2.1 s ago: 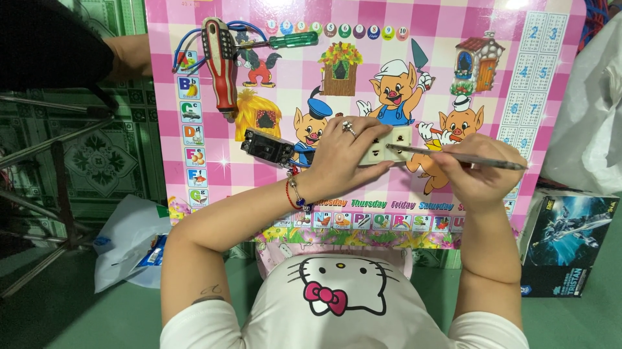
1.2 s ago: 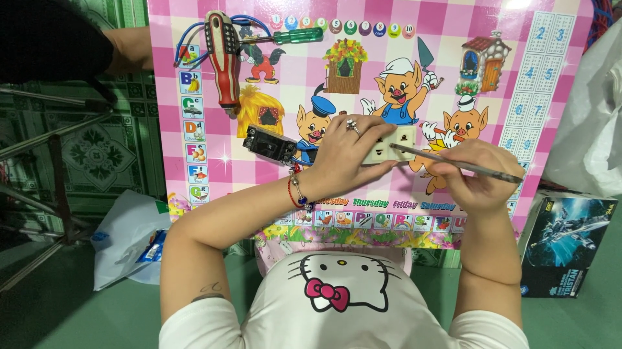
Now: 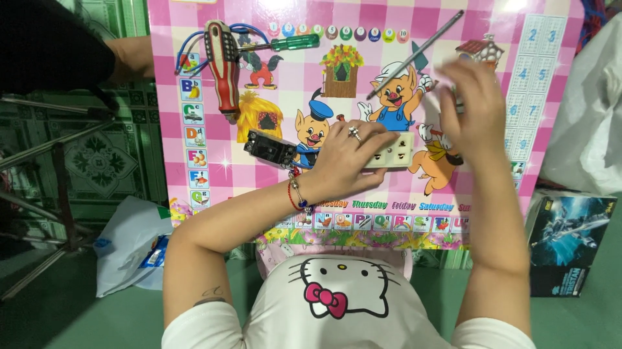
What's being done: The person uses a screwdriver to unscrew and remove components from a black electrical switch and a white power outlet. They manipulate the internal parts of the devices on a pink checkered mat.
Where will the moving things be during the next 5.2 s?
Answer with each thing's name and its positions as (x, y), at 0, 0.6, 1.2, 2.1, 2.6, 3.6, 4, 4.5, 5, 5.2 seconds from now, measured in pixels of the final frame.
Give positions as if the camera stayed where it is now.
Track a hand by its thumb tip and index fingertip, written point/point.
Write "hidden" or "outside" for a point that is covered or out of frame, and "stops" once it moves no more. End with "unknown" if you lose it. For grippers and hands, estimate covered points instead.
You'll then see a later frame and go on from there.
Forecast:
long metal screwdriver shaft: (415, 55) (458, 100) (506, 149) (442, 166) (460, 152) (463, 159) (440, 162) (448, 159) (499, 147) (471, 148)
right hand: (442, 85)/(439, 69) (509, 2)/outside (483, 156)/(470, 152) (409, 165)/(419, 156) (424, 149)/(420, 150) (412, 154)/(410, 157) (400, 152)/(408, 153) (399, 150)/(414, 152) (457, 143)/(443, 146) (434, 147)/(424, 153)

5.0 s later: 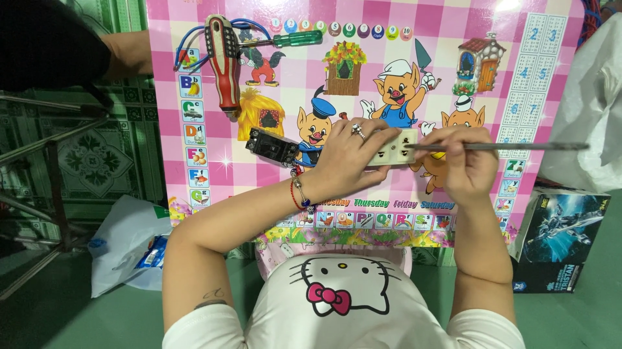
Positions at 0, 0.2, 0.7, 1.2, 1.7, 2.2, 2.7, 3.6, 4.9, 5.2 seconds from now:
long metal screwdriver shaft: (496, 146) (468, 147) (462, 163) (460, 165) (443, 172) (527, 131) (426, 91) (341, 152) (463, 137) (459, 142)
white power outlet: (388, 148) (388, 148) (386, 148) (386, 149) (385, 148) (387, 147) (389, 145) (375, 154) stops
left hand: (387, 163)/(398, 131) (387, 163)/(398, 132) (386, 164)/(397, 133) (386, 163)/(397, 132) (385, 165)/(397, 132) (389, 163)/(393, 131) (392, 162)/(404, 131) (393, 215)/(407, 208) (376, 215)/(386, 207) (390, 223)/(401, 217)
right hand: (455, 142)/(440, 145) (432, 146)/(422, 152) (427, 158)/(416, 156) (425, 159)/(417, 162) (403, 162)/(400, 162) (554, 132)/(515, 128) (430, 79)/(438, 70) (378, 151)/(375, 147) (453, 133)/(449, 139) (447, 140)/(442, 148)

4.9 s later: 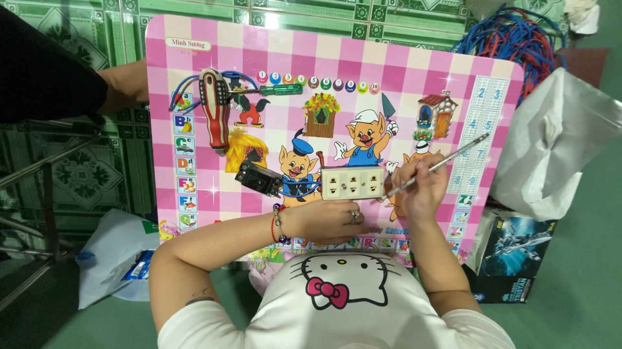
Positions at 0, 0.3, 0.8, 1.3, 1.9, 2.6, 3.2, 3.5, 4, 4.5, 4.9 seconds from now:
long metal screwdriver shaft: (434, 168) (430, 173) (309, 240) (284, 231) (299, 225) (373, 208) (430, 158) (418, 172) (406, 176) (396, 165) (400, 170)
white power outlet: (352, 183) (352, 183) (352, 183) (352, 183) (352, 183) (352, 183) (359, 161) stops
left hand: (352, 235)/(362, 228) (364, 248)/(375, 242) (308, 223)/(310, 240) (263, 215)/(276, 231) (300, 228)/(318, 233) (375, 248)/(390, 249) (349, 175)/(351, 144) (354, 175)/(354, 145) stops
right hand: (426, 163)/(422, 168) (419, 171)/(415, 177) (569, 246)/(561, 266) (462, 269)/(469, 266) (415, 279)/(412, 273) (365, 180)/(361, 176) (398, 156)/(383, 154) (382, 166)/(370, 162) (374, 169)/(368, 164) (360, 166)/(365, 159) (363, 164)/(362, 161)

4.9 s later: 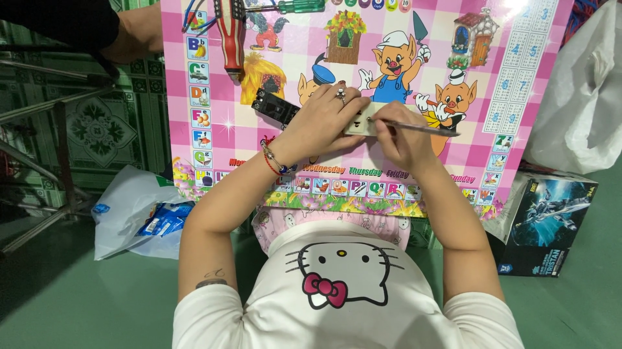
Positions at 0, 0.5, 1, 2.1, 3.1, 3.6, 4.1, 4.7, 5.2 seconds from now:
long metal screwdriver shaft: (415, 127) (409, 110) (418, 116) (383, 122) (389, 117) (393, 110) (395, 112) (397, 130) (419, 114)
left hand: (366, 137)/(368, 102) (362, 138)/(366, 103) (364, 137)/(366, 103) (375, 124)/(386, 116) (375, 120)/(390, 106) (371, 113)/(382, 113) (373, 116)/(383, 110) (358, 99)/(382, 85) (356, 98)/(380, 87)
right hand: (376, 121)/(374, 119) (366, 117)/(369, 110) (373, 117)/(369, 106) (366, 118)/(367, 117) (364, 114)/(367, 115) (370, 114)/(373, 115) (369, 117)/(368, 112) (366, 118)/(378, 120) (374, 115)/(380, 112)

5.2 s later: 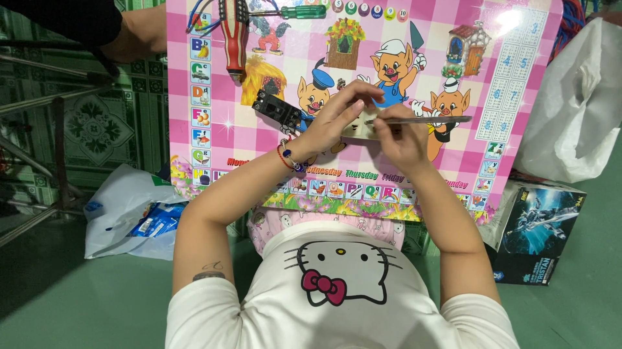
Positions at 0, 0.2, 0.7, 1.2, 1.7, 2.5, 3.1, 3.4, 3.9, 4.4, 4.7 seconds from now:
long metal screwdriver shaft: (420, 120) (437, 123) (415, 129) (405, 131) (423, 122) (421, 124) (400, 129) (447, 121) (492, 85) (480, 85) (471, 91)
white power outlet: (365, 124) (369, 125) (366, 125) (365, 123) (367, 124) (366, 124) (363, 124) (371, 124) (385, 117) (383, 128) (381, 121)
black electrical switch: (277, 110) (277, 110) (277, 110) (277, 110) (277, 110) (277, 110) (277, 110) (277, 110) (284, 83) (327, 34) (334, 26)
left hand: (360, 102)/(383, 92) (366, 113)/(380, 97) (366, 140)/(366, 104) (359, 142)/(364, 105) (362, 143)/(364, 105) (364, 141)/(366, 104) (362, 140)/(366, 103) (363, 142)/(365, 105) (372, 111)/(383, 91) (367, 110)/(395, 105) (332, 101)/(378, 76)
right hand: (376, 120)/(381, 117) (394, 116)/(391, 118) (379, 123)/(380, 124) (370, 123)/(377, 126) (382, 114)/(387, 123) (387, 118)/(385, 123) (366, 124)/(375, 127) (400, 120)/(394, 122) (476, 81)/(458, 80) (462, 82)/(446, 85) (437, 90)/(428, 93)

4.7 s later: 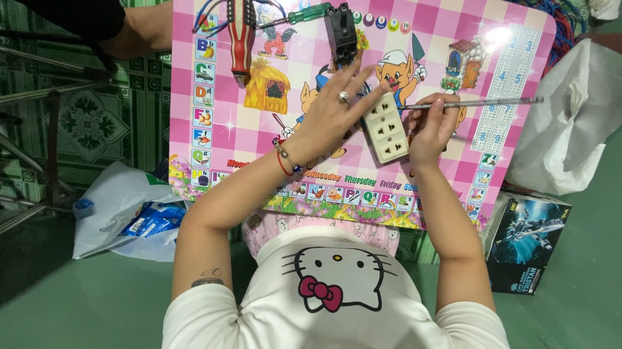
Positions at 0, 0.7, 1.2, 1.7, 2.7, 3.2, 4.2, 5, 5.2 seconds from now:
long metal screwdriver shaft: (471, 103) (457, 109) (442, 110) (452, 100) (469, 116) (427, 132) (410, 128) stops
white power outlet: (384, 128) (379, 125) (361, 135) (368, 131) (369, 113) (369, 119) (365, 120) (366, 121) (366, 128)
black electrical switch: (342, 34) (336, 30) (336, 30) (360, 26) (360, 20) (360, 24) stops
small green-handled screwdriver: (296, 17) (289, 13) (282, 21) (277, 38) stops
left hand: (336, 107)/(384, 84) (325, 59)/(291, 20) (324, 67)/(304, 31) (377, 125)/(365, 76) (364, 151)/(377, 86) (363, 156)/(378, 91) (361, 154)/(377, 94) (358, 158)/(377, 96) (360, 163)/(380, 102)
right hand: (438, 100)/(429, 103) (424, 107)/(416, 109) (410, 111)/(403, 114) (429, 100)/(416, 106) (433, 117)/(422, 119) (391, 128)/(388, 129) (380, 126)/(376, 125) (380, 128)/(375, 119) (376, 133)/(372, 122)

